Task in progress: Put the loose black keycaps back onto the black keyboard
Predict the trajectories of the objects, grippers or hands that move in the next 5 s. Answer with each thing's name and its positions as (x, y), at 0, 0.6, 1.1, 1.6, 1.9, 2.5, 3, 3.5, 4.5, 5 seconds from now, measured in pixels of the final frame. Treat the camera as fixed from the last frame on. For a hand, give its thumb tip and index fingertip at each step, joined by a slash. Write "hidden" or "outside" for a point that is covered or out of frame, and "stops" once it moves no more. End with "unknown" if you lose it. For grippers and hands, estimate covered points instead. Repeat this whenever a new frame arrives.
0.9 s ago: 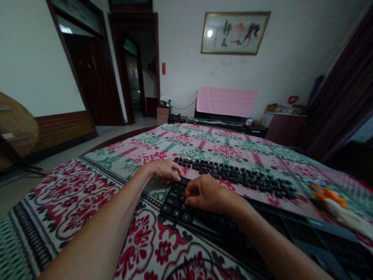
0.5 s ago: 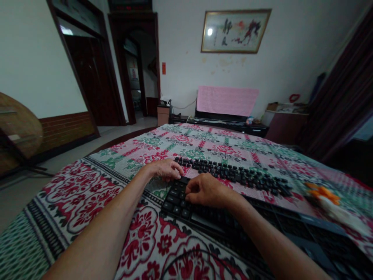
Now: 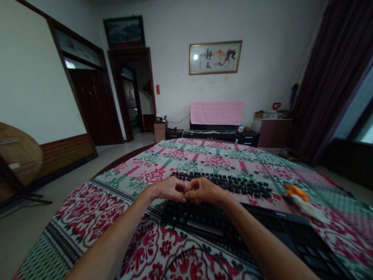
black keycap: (185, 194) (189, 198) (184, 199) (184, 203) (185, 206) (185, 207) (184, 207) (185, 207) hidden hidden
left hand: (184, 202)/(188, 198) (189, 203)/(190, 198) (183, 205)/(184, 201) (183, 207)/(184, 204) (183, 209)/(185, 207) stops
right hand: (188, 196)/(188, 195) (191, 198)/(192, 195) (204, 195)/(201, 195) (201, 199)/(194, 199) (196, 205)/(190, 206) (190, 204)/(187, 206) (188, 204)/(188, 206) (189, 204)/(188, 205) (197, 191)/(194, 192) (202, 195)/(199, 196)

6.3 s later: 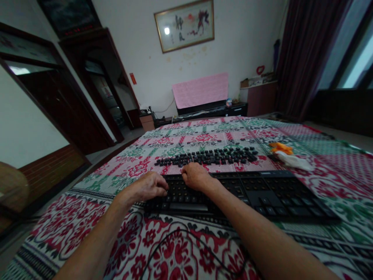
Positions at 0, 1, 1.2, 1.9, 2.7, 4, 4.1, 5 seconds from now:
left hand: (165, 194)/(167, 193) (166, 180)/(170, 180) (176, 166)/(177, 165) (180, 166)/(181, 165) (168, 191)/(174, 189) (172, 195)/(177, 193) (172, 195)/(178, 192) (173, 185)/(177, 182)
right hand: (186, 175)/(185, 177) (200, 170)/(199, 173) (201, 171)/(200, 175) (202, 170)/(200, 174) (201, 171)/(199, 175) (201, 171)/(199, 174) (201, 171)/(199, 174) (180, 187)/(177, 187)

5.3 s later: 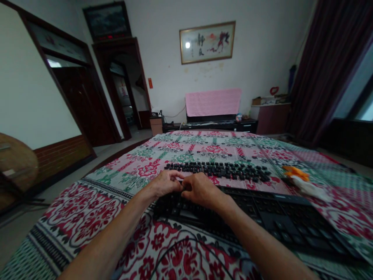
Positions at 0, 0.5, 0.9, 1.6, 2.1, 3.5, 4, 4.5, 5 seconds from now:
black keycap: (182, 187) (182, 187) (180, 192) (182, 196) (182, 198) (183, 199) hidden hidden hidden
left hand: (183, 188)/(186, 181) (181, 184)/(184, 179) (170, 180)/(173, 181) (169, 180)/(171, 179) (168, 180)/(171, 179) (170, 180)/(171, 181) (167, 180)/(171, 181) (165, 178)/(169, 179) (165, 178)/(168, 180)
right hand: (187, 193)/(186, 193) (186, 192)/(185, 194) (182, 195)/(182, 197) (184, 198)/(183, 200) (184, 199)/(184, 201) (184, 198)/(186, 201) (197, 177)/(197, 183) (203, 169)/(199, 170) (198, 173)/(195, 173)

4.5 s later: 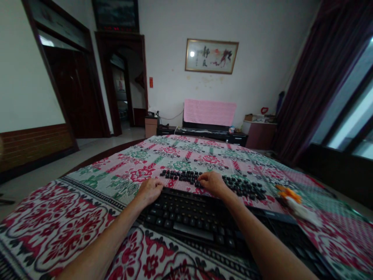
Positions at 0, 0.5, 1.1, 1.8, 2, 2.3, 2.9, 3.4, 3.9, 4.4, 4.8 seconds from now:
black keycap: hidden hidden (192, 182) (194, 187) (195, 190) (196, 197) (193, 201) (190, 202) (184, 210) stops
right hand: (202, 181)/(197, 181) (197, 184)/(192, 183) (196, 184)/(192, 181) (199, 188)/(193, 186) (201, 191)/(195, 188) (203, 197)/(196, 196) (201, 200)/(192, 200) (196, 203)/(191, 200) (190, 213)/(185, 213) stops

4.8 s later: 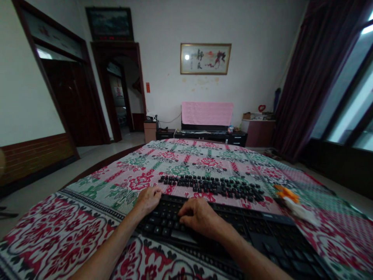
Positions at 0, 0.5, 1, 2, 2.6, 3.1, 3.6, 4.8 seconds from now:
black keycap: (180, 218) (179, 217) (180, 217) (182, 211) (183, 213) (183, 212) (181, 217) (180, 219)
right hand: (185, 219)/(180, 219) (183, 219)/(179, 220) (185, 219)/(180, 219) (188, 212)/(182, 211) (185, 215)/(185, 218) (185, 213)/(189, 220) (183, 219)/(185, 224) (182, 220)/(187, 225)

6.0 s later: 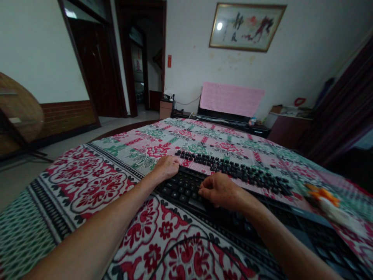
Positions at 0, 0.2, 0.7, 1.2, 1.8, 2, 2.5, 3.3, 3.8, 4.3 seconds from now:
black keycap: (199, 191) (199, 191) hidden hidden hidden (204, 188) (208, 183) (206, 183) (200, 187) (200, 188)
left hand: (177, 163)/(179, 166) (177, 163)/(179, 166) (177, 164)/(179, 166) (177, 164)/(180, 165) (178, 164)/(180, 166) (179, 161)/(182, 161) (205, 184)/(211, 182) (186, 164)/(189, 163) (181, 162)/(183, 161) (179, 163)/(182, 161)
right hand: (202, 192)/(206, 200) (201, 191)/(205, 199) (202, 193)/(204, 199) (204, 192)/(204, 193) (205, 193)/(208, 200) (207, 191)/(209, 198) (214, 184)/(214, 190) (211, 185)/(205, 182) (205, 190)/(201, 191) (204, 191)/(201, 190)

